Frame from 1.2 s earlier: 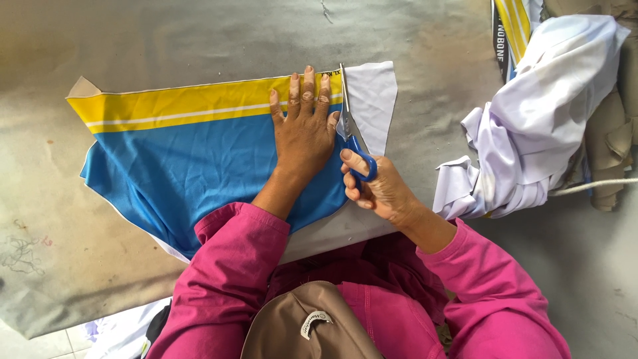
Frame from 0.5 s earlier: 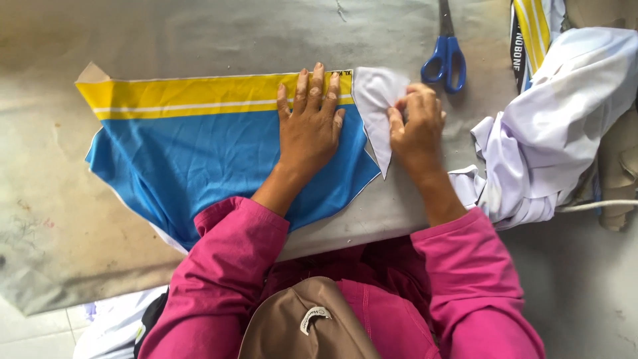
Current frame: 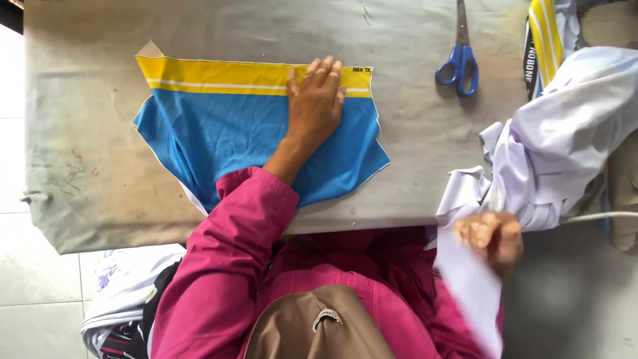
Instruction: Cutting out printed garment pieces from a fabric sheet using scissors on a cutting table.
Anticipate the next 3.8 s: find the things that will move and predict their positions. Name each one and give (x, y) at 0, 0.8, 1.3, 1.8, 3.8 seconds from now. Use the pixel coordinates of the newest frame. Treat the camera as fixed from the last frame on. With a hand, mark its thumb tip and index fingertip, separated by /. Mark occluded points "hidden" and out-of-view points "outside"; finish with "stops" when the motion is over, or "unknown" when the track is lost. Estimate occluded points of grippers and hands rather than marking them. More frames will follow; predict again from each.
blue-handled scissors: (462, 54) (462, 54) (462, 54) (462, 54) (515, 275)
blue and yellow garment piece: (257, 125) (58, 208) outside hidden hidden
white fabric scrap: (471, 284) (417, 299) stops
large white printed fabric sheet: (553, 140) (553, 140) (553, 140) (553, 140) (384, 142)
left hand: (340, 89)/(336, 64) outside outside (76, 275)/(63, 264) unknown
right hand: (503, 249)/(486, 256) (469, 213)/(452, 220) (466, 208)/(450, 215) (485, 132)/(488, 133) (518, 267)/(514, 254)

